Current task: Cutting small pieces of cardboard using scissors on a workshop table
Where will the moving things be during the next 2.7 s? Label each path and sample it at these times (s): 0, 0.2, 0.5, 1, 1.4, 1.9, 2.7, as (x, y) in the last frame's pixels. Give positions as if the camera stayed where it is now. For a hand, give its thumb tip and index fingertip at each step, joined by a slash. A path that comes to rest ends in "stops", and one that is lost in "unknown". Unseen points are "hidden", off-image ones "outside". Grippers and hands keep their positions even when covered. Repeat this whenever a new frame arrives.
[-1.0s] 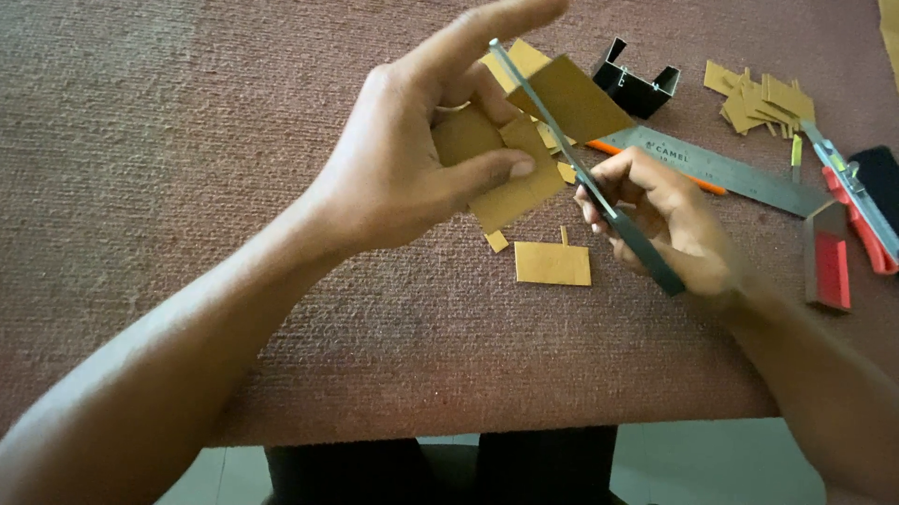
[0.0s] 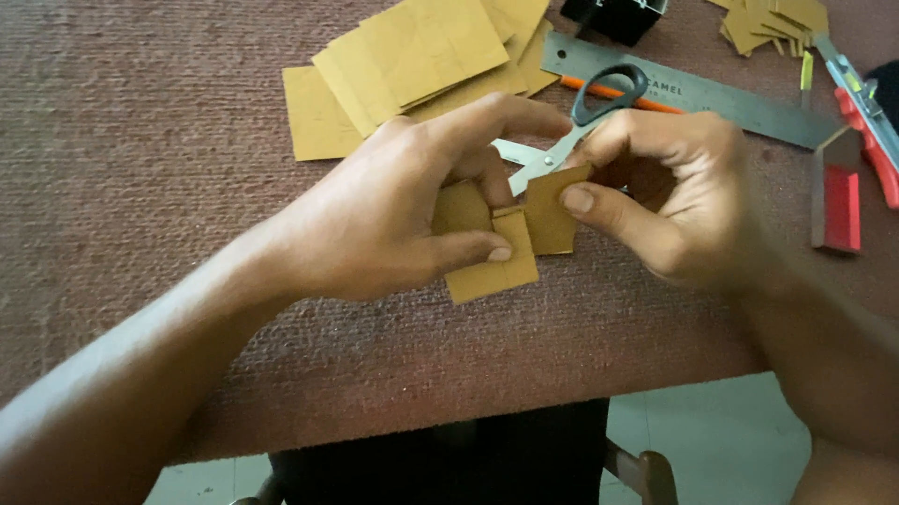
notched brown cardboard piece: (485, 245) (483, 242) (480, 249) (494, 270) (474, 231) (463, 236) (493, 172)
rectangular brown cardboard strip: (553, 212) (550, 213) (551, 220) (565, 233) (697, 92) (683, 122) (683, 122)
left hand: (495, 252)/(561, 139) (497, 253)/(554, 142) (492, 258)/(549, 139) (496, 271)/(576, 146) (500, 241)/(534, 188) (451, 287)/(533, 153) (495, 187)/(489, 190)
right hand: (561, 191)/(571, 185) (558, 191)/(570, 192) (555, 199)/(561, 196) (535, 240)/(550, 245) (722, 39)/(751, 76) (701, 65)/(734, 68) (625, 241)/(663, 180)

